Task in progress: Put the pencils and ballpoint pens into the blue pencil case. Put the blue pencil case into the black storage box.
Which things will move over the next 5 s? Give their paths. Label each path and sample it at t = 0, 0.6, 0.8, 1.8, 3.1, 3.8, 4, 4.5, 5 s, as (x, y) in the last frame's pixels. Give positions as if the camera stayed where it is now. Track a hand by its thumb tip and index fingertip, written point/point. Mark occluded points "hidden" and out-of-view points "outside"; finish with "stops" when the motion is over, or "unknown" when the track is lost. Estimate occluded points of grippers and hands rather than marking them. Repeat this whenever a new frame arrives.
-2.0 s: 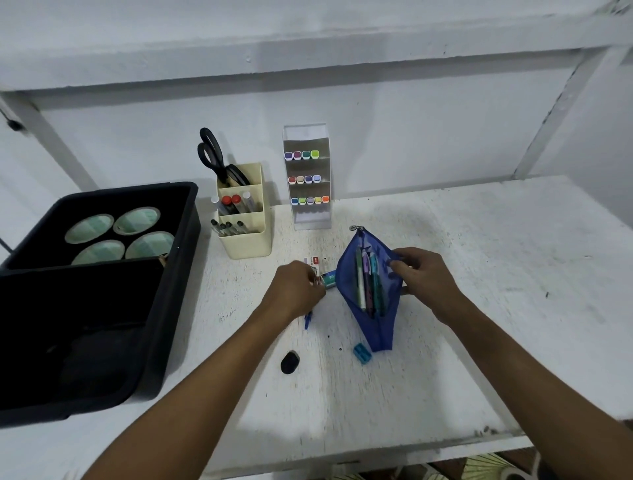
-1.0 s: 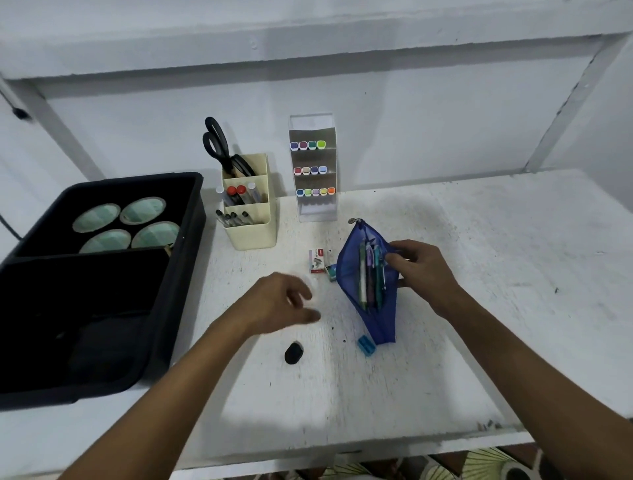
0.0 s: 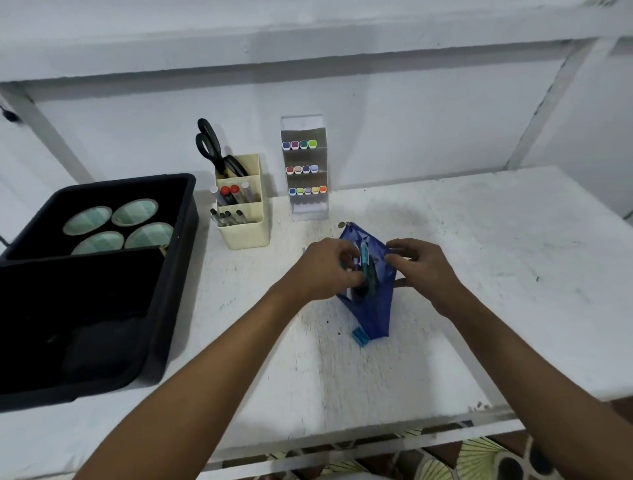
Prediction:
blue pencil case: (368, 284) (364, 282) (363, 282) (360, 282) (353, 262) (336, 251) (262, 215) (79, 292) (103, 330)
small blue sharpener: (360, 336) (357, 332) (347, 323) hidden hidden hidden hidden hidden hidden
left hand: (364, 275)/(362, 255) (372, 340)/(352, 327) (357, 332)/(343, 331) (343, 224)/(344, 216) (307, 272)/(316, 272) (286, 256)/(279, 229) (194, 204)/(190, 185) (12, 308)/outside (48, 341)/(27, 325)
right hand: (386, 254)/(384, 244) (395, 257)/(390, 251) (393, 256)/(389, 250) (391, 252)/(388, 243) (387, 216)/(381, 217) (375, 229)/(373, 226) (312, 202)/(310, 198) (94, 292)/(101, 258) (110, 341)/(113, 302)

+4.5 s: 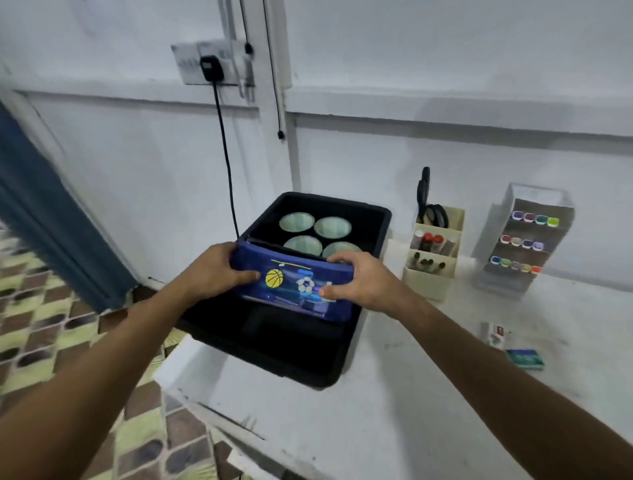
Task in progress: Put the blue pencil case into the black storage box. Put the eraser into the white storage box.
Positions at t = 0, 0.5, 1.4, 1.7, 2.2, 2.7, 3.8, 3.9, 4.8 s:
blue pencil case: (293, 282) (280, 314) (309, 309) stops
white and red eraser: (496, 336) (496, 336) (496, 336) (498, 337) (482, 327) (485, 325) hidden hidden (510, 275)
green and blue eraser: (525, 358) (525, 358) (525, 358) (529, 354) (533, 342) (533, 337) hidden hidden (527, 277)
left hand: (259, 277)/(255, 260) (257, 308)/(245, 289) (467, 294)/(472, 277) (494, 352)/(502, 314) (488, 348)/(479, 306) (493, 335)/(479, 319) (488, 283)/(483, 286) (487, 285)/(484, 286) (500, 279)/(500, 266)
right hand: (318, 292)/(326, 264) (301, 333)/(305, 298) (498, 320)/(504, 301) (506, 361)/(532, 344) (519, 358)/(532, 319) (520, 347)/(532, 340) (520, 291)/(507, 280) (519, 291)/(508, 280) (535, 288)/(533, 280)

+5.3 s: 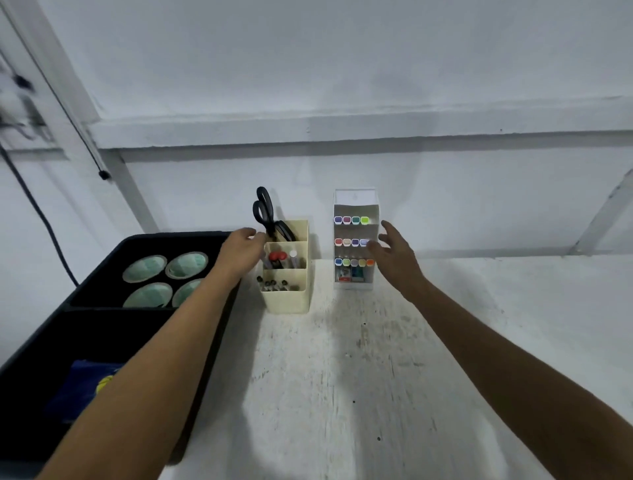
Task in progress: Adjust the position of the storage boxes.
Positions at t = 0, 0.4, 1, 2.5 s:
cream desk organizer: (287, 270) (288, 271) (301, 274) (290, 281)
white marker storage box: (356, 240) (356, 240) (347, 246) (336, 252)
black storage box: (124, 332) (124, 332) (124, 332) (182, 332)
left hand: (264, 236)/(267, 243) (270, 261)/(281, 262) (282, 251)/(290, 261) (82, 348)/(93, 330)
right hand: (369, 239)/(379, 222) (375, 240)/(368, 225) (363, 247)/(371, 228) (230, 337)/(239, 296)

